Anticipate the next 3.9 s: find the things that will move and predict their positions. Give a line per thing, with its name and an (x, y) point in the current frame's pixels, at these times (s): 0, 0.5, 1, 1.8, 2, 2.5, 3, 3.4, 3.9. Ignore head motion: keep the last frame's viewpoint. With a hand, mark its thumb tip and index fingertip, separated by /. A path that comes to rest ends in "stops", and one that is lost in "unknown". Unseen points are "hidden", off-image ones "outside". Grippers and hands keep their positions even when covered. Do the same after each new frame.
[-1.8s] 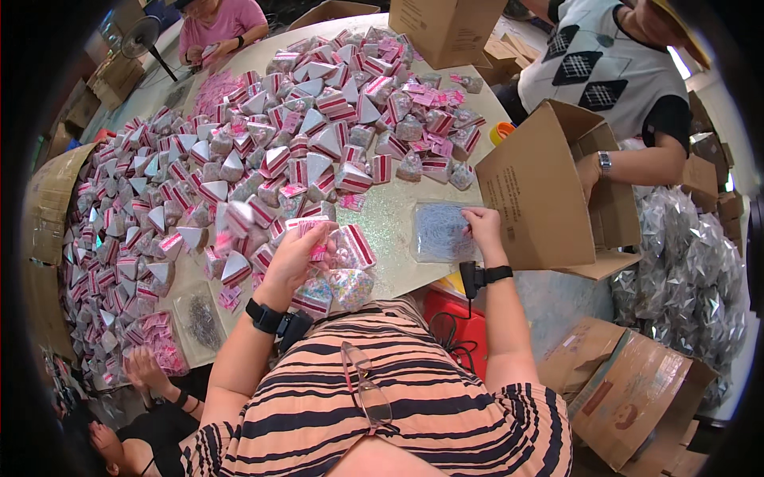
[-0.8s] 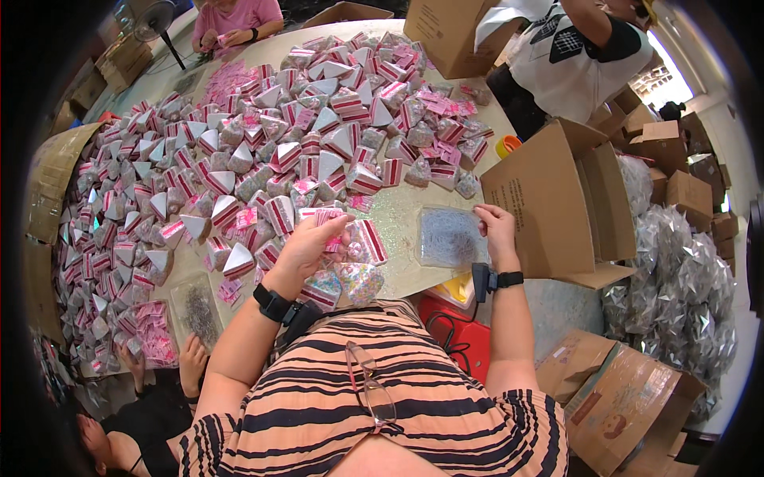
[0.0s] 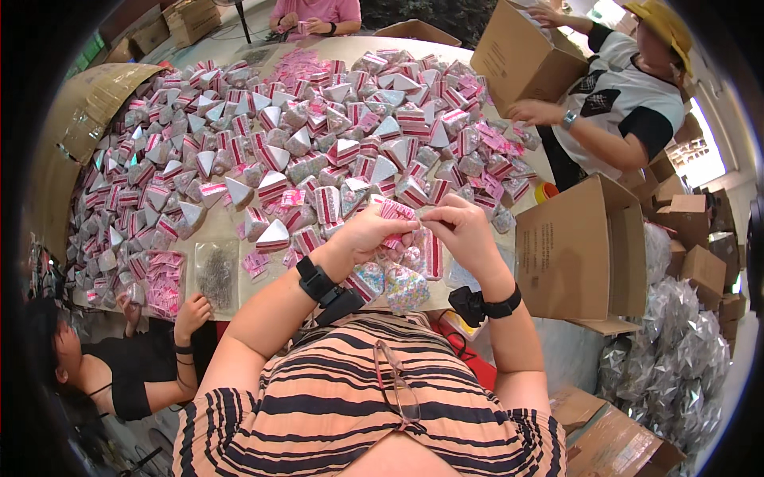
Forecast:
bunch of cake-slice ornaments with pink tags: (398, 259) (387, 260) (383, 262) (387, 265) (386, 266) (389, 267) (387, 266) (381, 266) (368, 254)
left hand: (416, 221)/(415, 228) (400, 222)/(408, 224) (398, 223)/(405, 230) (399, 227)/(404, 234) (400, 227)/(405, 233) (403, 227)/(408, 235) (400, 228)/(409, 232) (401, 236)/(405, 239) (405, 240)/(416, 232)
right hand: (428, 222)/(428, 216) (413, 218)/(417, 209) (410, 222)/(410, 213) (404, 231)/(407, 213) (408, 222)/(402, 216) (412, 229)/(404, 217) (414, 237)/(410, 236) (406, 234)/(401, 230) (409, 228)/(408, 219)

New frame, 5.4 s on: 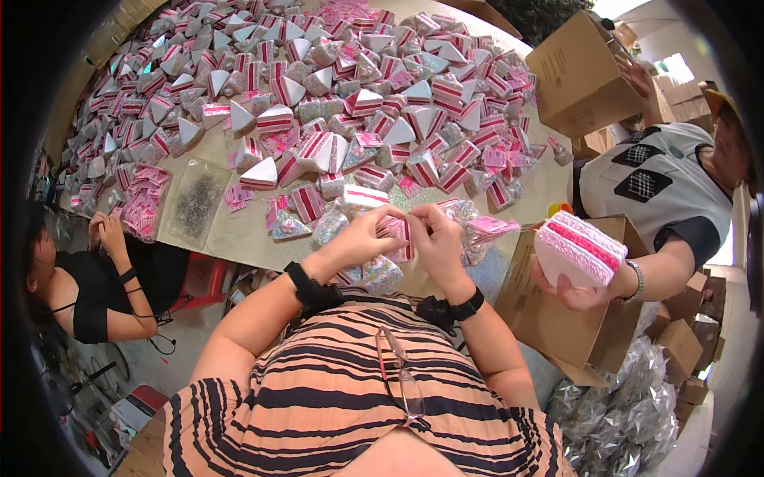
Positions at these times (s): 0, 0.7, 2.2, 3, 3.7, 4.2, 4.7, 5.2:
bunch of cake-slice ornaments with pink tags: (364, 241) (318, 250) (299, 247) (299, 235) (302, 229) (301, 225) (305, 222) (308, 227)
pink-framed eyeglasses: (400, 374) (400, 374) (400, 374) (400, 374) (354, 359) (372, 391) (469, 203) (558, 209)
left hand: (405, 243)/(404, 218) (342, 243)/(352, 232) (305, 216)/(315, 210) (305, 200)/(314, 193) (308, 198)/(317, 188) (308, 196)/(317, 185) (310, 192)/(317, 184) (315, 199)/(322, 189)
right hand: (412, 217)/(415, 216) (354, 225)/(357, 222) (339, 182)/(336, 185) (352, 336)/(323, 316) (329, 467)/(318, 455) outside (481, 291)/(455, 228) unknown

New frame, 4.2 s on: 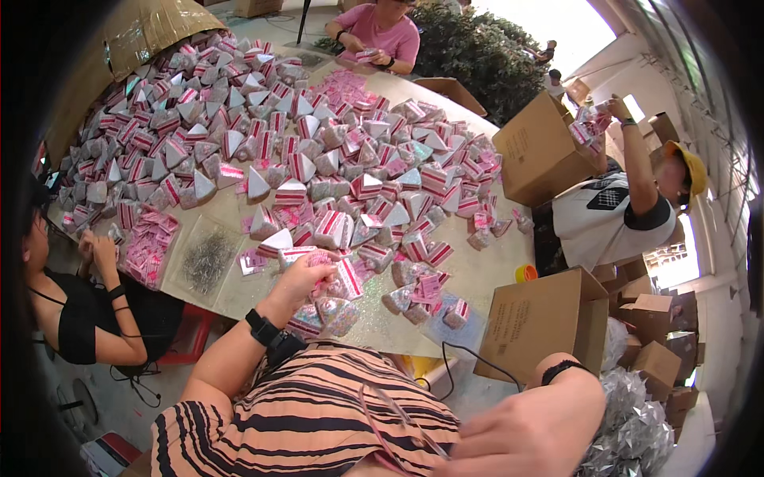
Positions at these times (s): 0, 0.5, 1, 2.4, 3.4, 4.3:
bunch of cake-slice ornaments with pink tags: (325, 292) (327, 290) (331, 295) (306, 240) (382, 289) (398, 271)
pink-framed eyeglasses: (400, 427) (470, 272) (530, 269) (523, 329) (481, 400) (482, 433)
left hand: (332, 267)/(338, 259) (333, 264)/(337, 258) (338, 270)/(343, 263) (404, 282)/(395, 244) (379, 415)/(316, 380) (397, 436)/(356, 401)
right hand: outside (519, 304)/(513, 279) (600, 255)/(617, 240) (617, 349)/(633, 322) (590, 437)/(650, 402) (602, 424)/(610, 400)

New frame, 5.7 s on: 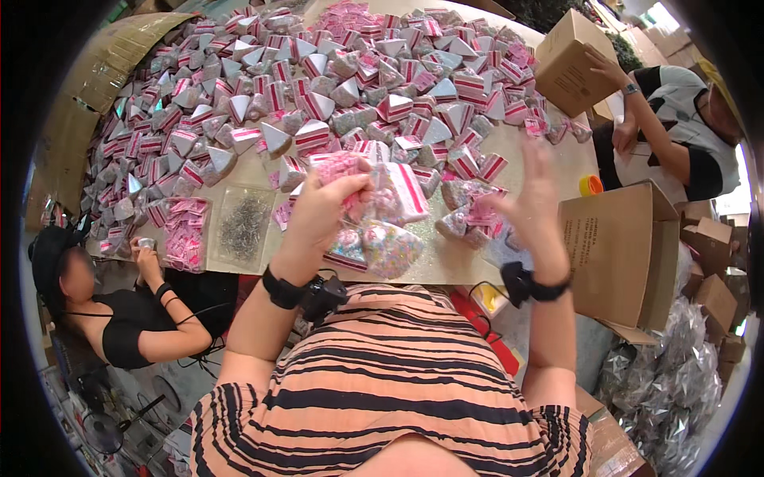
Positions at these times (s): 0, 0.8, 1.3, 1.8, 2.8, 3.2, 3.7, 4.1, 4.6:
bunch of cake-slice ornaments with pink tags: (372, 215) (346, 235) (357, 249) (365, 255) (388, 232) (399, 241) (395, 239) (407, 239) (392, 236)
bunch of cake-slice ornaments with pink tags: (474, 211) (474, 210) (480, 176) (474, 162) (479, 182) stops
left hand: (360, 177)/(364, 171) (321, 202)/(321, 193) (347, 216)/(350, 206) (365, 227)/(371, 216) (430, 235)/(438, 223) (447, 260)/(459, 229) (444, 257)/(452, 224) (448, 261)/(457, 231) (392, 204)/(395, 214)
right hand: (495, 203)/(527, 145) (499, 183)/(498, 179) (507, 142)/(511, 135) (501, 113)/(509, 113) (409, 251)/(422, 196) (421, 256)/(442, 212) (415, 255)/(439, 217) (422, 258)/(449, 224) (504, 247)/(505, 245)

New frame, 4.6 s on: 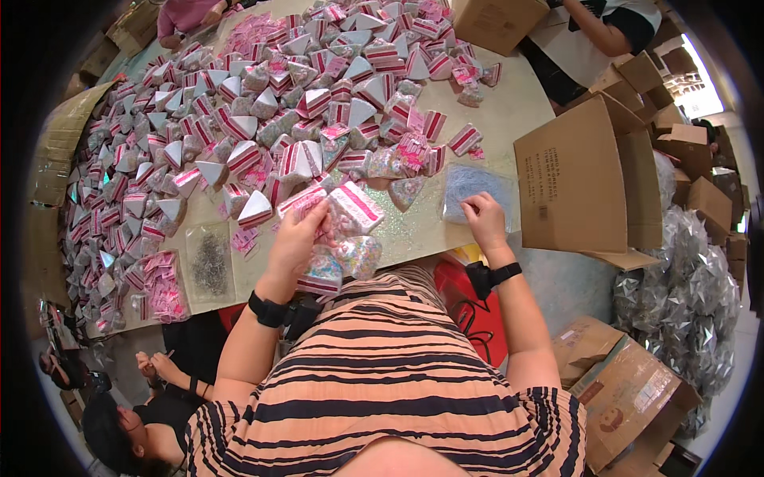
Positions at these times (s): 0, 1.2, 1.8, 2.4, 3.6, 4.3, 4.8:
bunch of cake-slice ornaments with pink tags: (334, 234) (366, 237) (403, 211) (423, 213) (379, 236) (351, 221) (358, 225)
left hand: (324, 202)/(330, 212) (371, 198)/(380, 203) (436, 173)/(440, 163) (456, 178)/(454, 189) (396, 191)/(400, 198) (393, 202)/(402, 180) (400, 212)/(406, 189)
right hand: (461, 206)/(463, 204) (460, 155)/(462, 155) (476, 160)/(473, 163) (468, 176)/(462, 163) (402, 192)/(401, 185) (394, 203)/(397, 203) (399, 201)/(401, 186)

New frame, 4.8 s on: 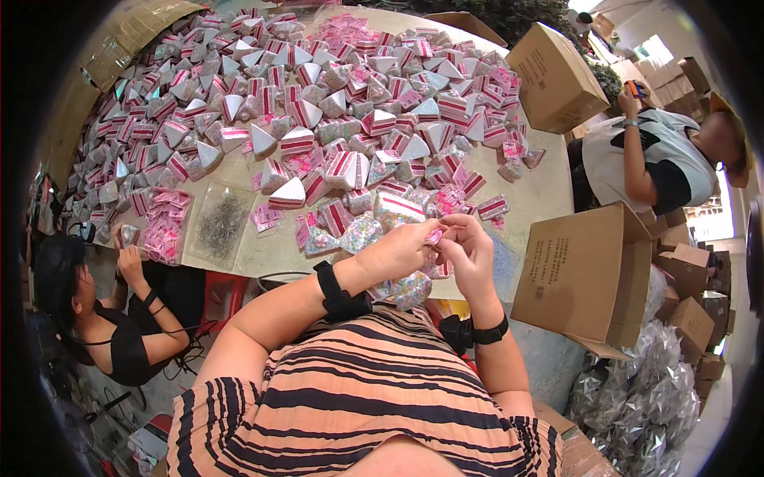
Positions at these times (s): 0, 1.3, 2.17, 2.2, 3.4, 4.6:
bunch of cake-slice ornaments with pink tags: (392, 244) (351, 216) (355, 214) (355, 213) (364, 220) (364, 226)
left hand: (431, 248)/(442, 230) (376, 183)/(379, 185) (375, 173)/(374, 178) (377, 173)/(375, 179) (368, 178)/(372, 181) (375, 193)/(380, 201)
right hand: (439, 237)/(443, 225) (417, 196)/(419, 193) (423, 180)/(425, 179) (422, 180)/(424, 179) (411, 191)/(420, 200) (387, 192)/(384, 182)

